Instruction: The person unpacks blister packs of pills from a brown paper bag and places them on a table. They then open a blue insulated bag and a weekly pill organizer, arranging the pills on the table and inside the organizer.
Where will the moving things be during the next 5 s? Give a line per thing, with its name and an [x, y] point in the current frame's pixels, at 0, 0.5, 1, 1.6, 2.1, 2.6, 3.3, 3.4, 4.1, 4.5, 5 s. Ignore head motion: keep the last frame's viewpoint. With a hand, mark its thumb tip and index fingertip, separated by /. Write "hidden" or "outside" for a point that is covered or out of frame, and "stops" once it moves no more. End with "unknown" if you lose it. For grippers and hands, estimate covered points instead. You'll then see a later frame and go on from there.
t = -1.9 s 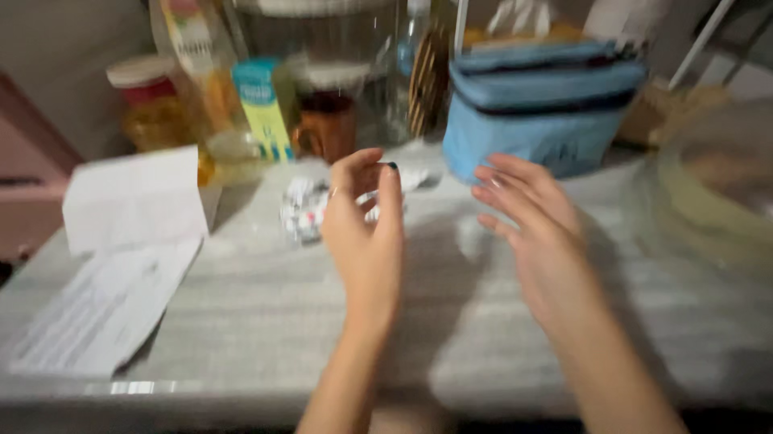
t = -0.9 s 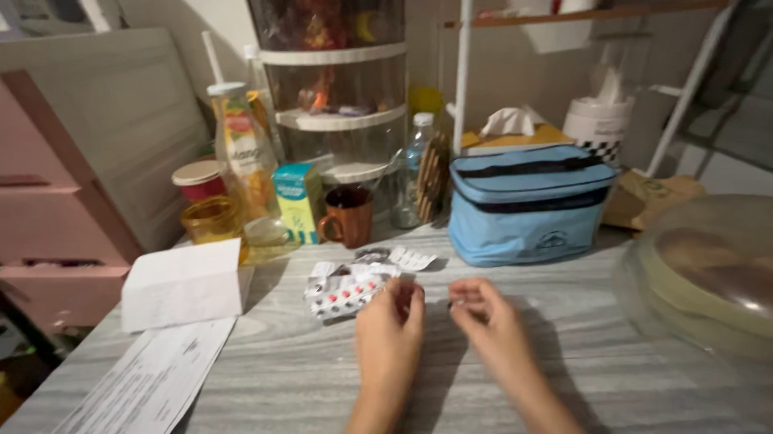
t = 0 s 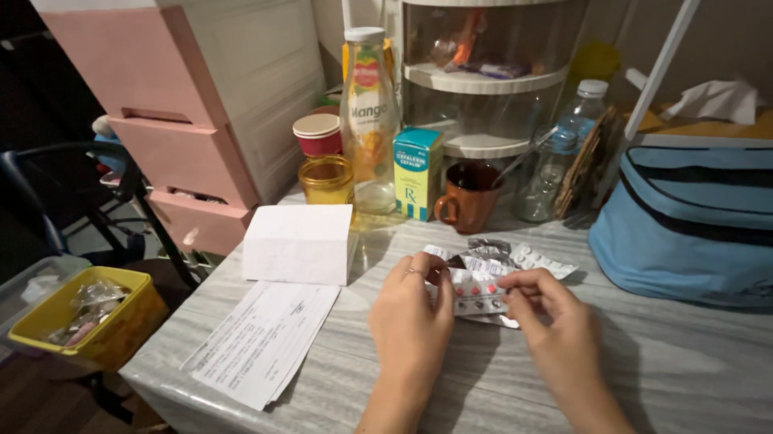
blue insulated bag: [691, 229] [691, 229] [691, 229] [690, 230] [713, 249] [697, 297] [692, 323] [688, 336] [711, 309] [739, 293] [739, 293]
weekly pill organizer: hidden hidden hidden hidden hidden [744, 296] [744, 296] [744, 296] [729, 275] outside [713, 252]
pile of partly used blister packs: [477, 289] [458, 277] stops
left hand: [446, 274]/[440, 268] [376, 277]/[356, 258] [558, 229]/[544, 219] [696, 217]/[702, 200] [719, 212]/[727, 197] [688, 205]/[703, 161] [659, 203]/[642, 143] [638, 229]/[595, 177] [631, 243]/[607, 248] [662, 230]/[624, 223] [537, 221]/[529, 208]
right hand: [509, 298]/[502, 288] [419, 315]/[415, 293] [578, 231]/[558, 226] outside [700, 283]/[727, 250] [724, 357]/[751, 331] outside outside outside outside outside

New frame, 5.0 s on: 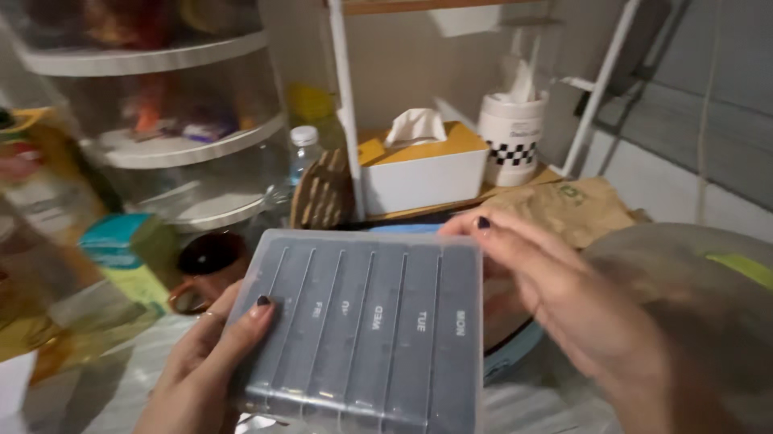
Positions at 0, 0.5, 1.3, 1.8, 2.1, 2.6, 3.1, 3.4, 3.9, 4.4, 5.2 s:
blue insulated bag: [507, 338] [507, 338] [507, 338] [507, 338] [507, 338] [439, 324] [444, 319] [430, 319] [434, 330] [434, 330] [451, 320]
weekly pill organizer: [362, 332] [263, 422] [89, 431] [155, 419] [156, 383] stops
plain brown paper bag: [505, 316] [505, 316] [505, 316] [505, 316] [505, 316] [505, 316] [450, 298] [455, 298] [464, 256] [463, 245] [420, 234]
pile of partly used blister packs: [205, 406] [205, 406] [239, 416] outside outside [281, 385] stops
left hand: [264, 306]/[273, 280] [193, 411]/[195, 378] outside/[16, 420] [120, 400]/[86, 382] [245, 368]/[201, 309] [352, 304]/[355, 272] [450, 326]/[438, 264] [423, 324]/[428, 264] [408, 281]/[412, 255] [400, 291]/[426, 245] [374, 259]/[376, 229]
right hand: [481, 228]/[441, 239] outside/[355, 392] outside/[248, 378] outside/[273, 379] outside/[287, 372] [460, 322]/[464, 304] [469, 263]/[474, 247] [486, 270]/[489, 252] [522, 235]/[510, 228] [491, 223]/[473, 227] [446, 360]/[466, 329]

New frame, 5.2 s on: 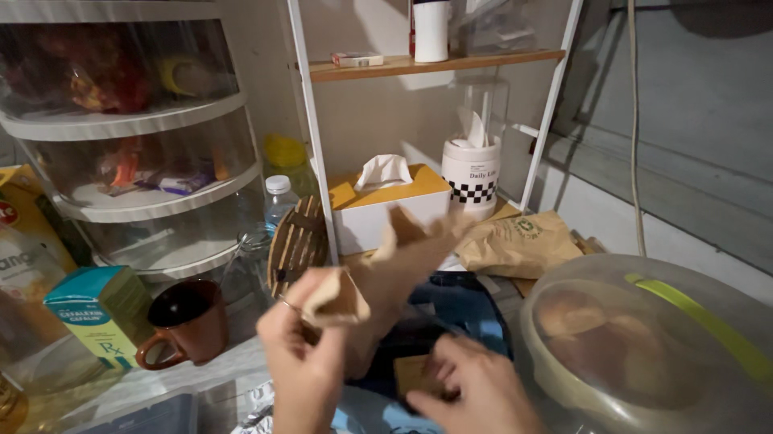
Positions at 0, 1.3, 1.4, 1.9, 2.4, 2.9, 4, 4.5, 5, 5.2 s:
blue insulated bag: [423, 356] hidden hidden [402, 328] stops
plain brown paper bag: [380, 283] [444, 349] [431, 349] [438, 399] [441, 417] outside outside outside [479, 411] [448, 429]
left hand: [347, 303]/[348, 275] [360, 355]/[353, 339] [355, 391]/[357, 354] [377, 386]/[390, 375] [373, 415]/[369, 357] outside/[372, 398] outside/[405, 414] outside/[424, 418] outside/[350, 422] outside/[328, 350]
right hand: [423, 396]/[440, 363] [469, 304]/[449, 282] [464, 323]/[443, 303] [431, 294]/[416, 301] [459, 348]/[469, 327] outside/[430, 370] outside outside [466, 416]/[462, 399] [420, 433]/[409, 408]

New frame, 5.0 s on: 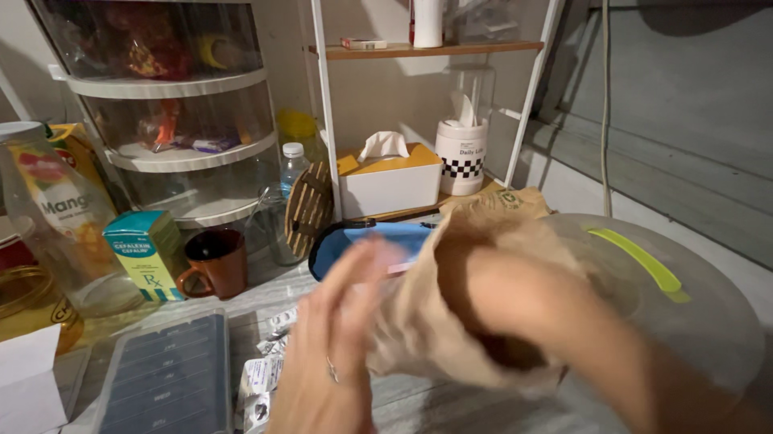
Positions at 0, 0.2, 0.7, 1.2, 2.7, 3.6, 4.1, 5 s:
plain brown paper bag: [459, 301] [434, 294] [331, 316] [307, 321] [280, 280] [317, 324] [326, 320] [351, 299]
silver blister packs: hidden hidden [375, 298] [402, 327] [372, 376] [384, 375] stops
left hand: [436, 383]/[368, 262] [409, 354]/[346, 242] [295, 324]/[262, 262] [276, 323]/[248, 268] [249, 316]/[197, 263] [297, 345]/[257, 286] [304, 341]/[236, 307] [346, 368]/[263, 298]
right hand: [449, 310]/[447, 302] [414, 307]/[405, 295] [405, 305]/[365, 280] [386, 308]/[365, 275] [419, 399]/[395, 367] [414, 297]/[391, 270] [353, 340]/[357, 267] [312, 341]/[298, 318]

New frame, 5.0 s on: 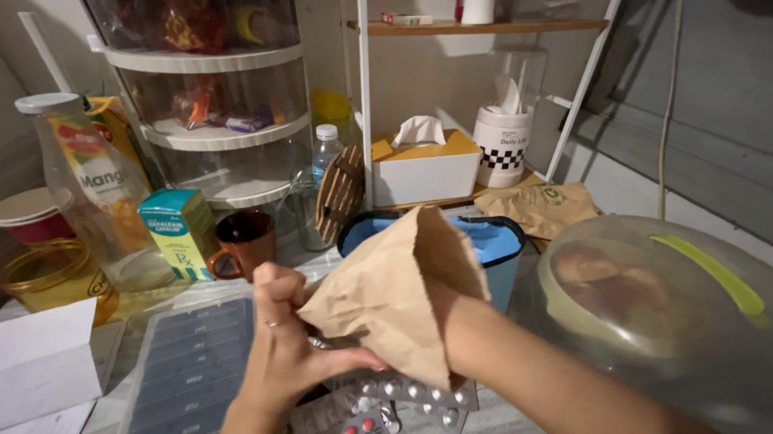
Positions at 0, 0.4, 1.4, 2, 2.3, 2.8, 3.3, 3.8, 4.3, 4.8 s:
plain brown paper bag: [393, 295] [422, 295] [351, 291] [295, 270] [304, 277] [334, 345] [360, 339] [318, 332] [374, 311] [411, 314]
bunch of red and pink pill blister packs: hidden hidden [446, 270] [486, 319] [406, 351] [433, 318] [470, 370] stops
white blister pack of pale pills: hidden hidden hidden [401, 255] [433, 266] [483, 380] [488, 337] [430, 373] [373, 409] [373, 409]
left hand: [383, 366]/[302, 288] [409, 355]/[325, 274] [319, 341]/[261, 265] [274, 313]/[185, 255] [276, 309]/[180, 272] [284, 318]/[226, 320] [323, 332]/[247, 306] [286, 318]/[197, 303] [349, 329]/[287, 270] [375, 335]/[326, 234]
right hand: [351, 337]/[337, 312] [364, 332]/[349, 306] [450, 297]/[434, 276] [490, 349]/[473, 336] [435, 356]/[431, 350] [444, 318]/[440, 309] [529, 313]/[490, 311] [438, 360]/[438, 326] [425, 355]/[421, 334] [391, 343]/[357, 312]

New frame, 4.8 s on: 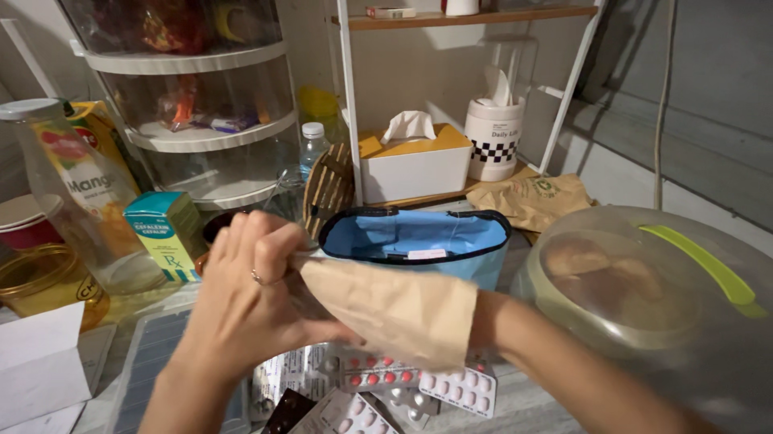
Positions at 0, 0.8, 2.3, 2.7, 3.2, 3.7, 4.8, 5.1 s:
blue insulated bag: [414, 247] [414, 247] [414, 247] [414, 247] [414, 247] [414, 247] [419, 231] [404, 235]
plain brown paper bag: [393, 313] [363, 303] [440, 165] [534, 88] [538, 175] stops
small yellow box: hidden hidden hidden hidden hidden hidden [431, 266] [427, 248]
left hand: [354, 338]/[296, 234] [339, 346]/[289, 243] [399, 198]/[366, 176] [515, 161]/[499, 167] [484, 180]/[485, 175] [400, 202]/[387, 196] [354, 223]/[372, 201] [355, 222]/[373, 200]
right hand: [375, 344]/[338, 314] [360, 321]/[359, 301] [479, 200]/[466, 183] [590, 112]/[581, 97] [551, 141]/[558, 94] [468, 219]/[475, 196] [448, 286]/[438, 246] [445, 277]/[435, 230]

